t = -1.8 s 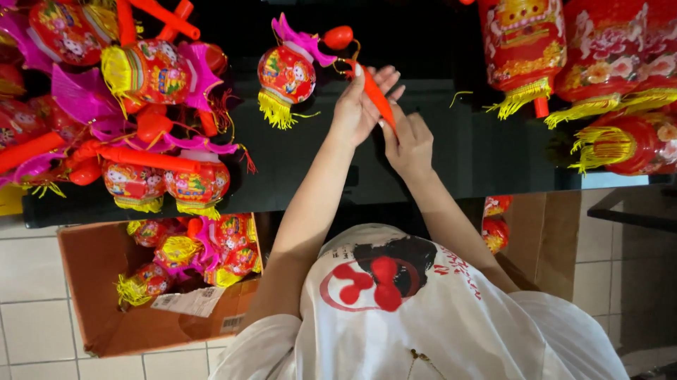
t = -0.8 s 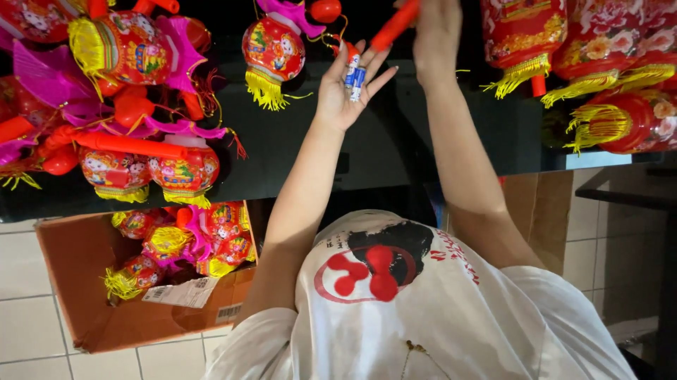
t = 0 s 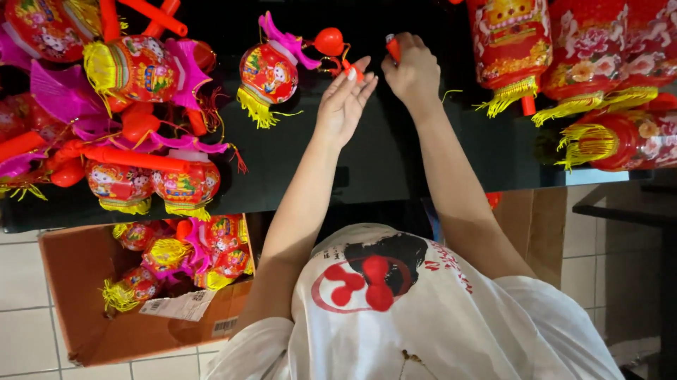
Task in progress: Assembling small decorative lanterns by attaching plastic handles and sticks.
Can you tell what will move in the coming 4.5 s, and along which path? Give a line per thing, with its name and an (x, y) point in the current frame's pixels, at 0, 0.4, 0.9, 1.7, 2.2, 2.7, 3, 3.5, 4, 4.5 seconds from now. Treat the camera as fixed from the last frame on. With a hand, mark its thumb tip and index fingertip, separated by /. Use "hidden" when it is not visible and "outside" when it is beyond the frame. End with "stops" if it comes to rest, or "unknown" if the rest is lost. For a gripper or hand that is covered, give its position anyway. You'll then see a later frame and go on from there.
red plastic handle tube: (395, 50) (414, 88) (377, 110) (378, 106) (389, 104) (383, 107) (389, 105) stops
blue and white AA battery: (359, 58) (366, 42) stops
blue and white AA battery: (376, 74) (388, 60) stops
left hand: (353, 73)/(362, 63) (351, 74)/(357, 65) (352, 80)/(356, 69) (357, 84)/(360, 62) (359, 85)/(363, 61) (358, 87)/(358, 73) (359, 89)/(365, 67) (364, 88)/(369, 66) (363, 86)/(363, 63) (366, 91)/(368, 67)
right hand: (389, 57)/(397, 43) (423, 78)/(412, 64) (380, 120)/(372, 114) (383, 118)/(379, 105) (394, 118)/(403, 104) (388, 121)/(395, 109) (404, 117)/(403, 114) (403, 121)/(407, 120) (393, 123)/(411, 101) (397, 118)/(404, 114)

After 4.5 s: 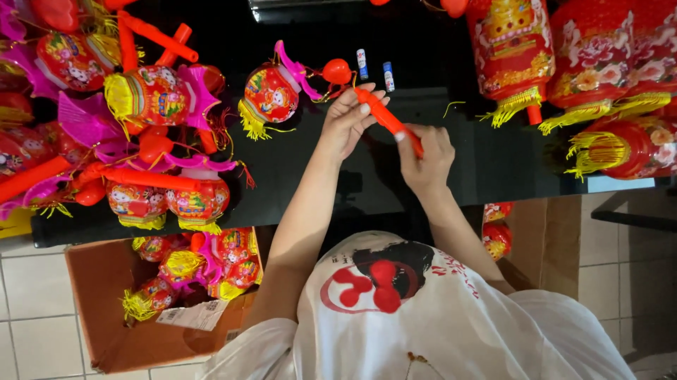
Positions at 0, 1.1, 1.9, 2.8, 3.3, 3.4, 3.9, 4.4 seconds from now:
small red lantern with magenta roof and yellow tassel: (272, 93) (352, 111) (350, 106) (350, 113) (353, 119) (352, 119) (365, 140) (369, 170)
red plastic handle tube: (390, 121) (427, 110) (432, 79) (413, 105) (399, 117) (398, 116) (418, 136) (411, 180)
left hand: (368, 107)/(370, 84) (369, 152)/(367, 99) (349, 140)/(343, 94) (354, 146)/(339, 102) (348, 143)/(336, 98) (349, 144)/(338, 101) (360, 163)/(348, 105) (357, 184)/(374, 186)
right hand: (398, 134)/(405, 129) (433, 117)/(432, 108) (449, 76)/(404, 63) (426, 106)/(406, 99) (408, 111)/(391, 109) (406, 112)/(392, 110) (391, 156)/(396, 149) (410, 184)/(393, 190)

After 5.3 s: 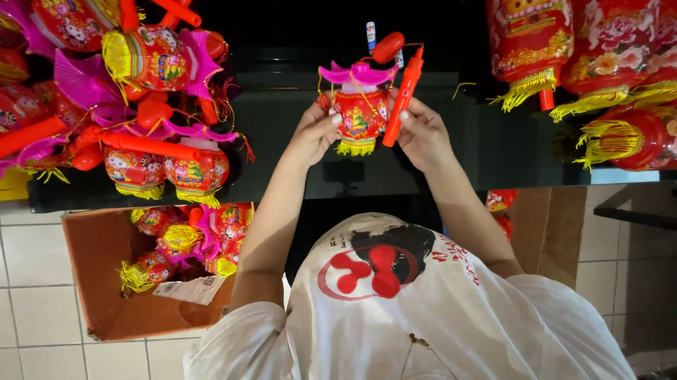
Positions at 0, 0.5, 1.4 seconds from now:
small red lantern with magenta roof and yellow tassel: (359, 110) (376, 87) (353, 98)
red plastic handle tube: (402, 101) (425, 92) (411, 102)
left hand: (343, 119)/(346, 93) (344, 100)/(353, 76) (337, 108)/(352, 92)
right hand: (403, 115)/(397, 95) (413, 111)/(417, 83) (413, 109)/(394, 92)

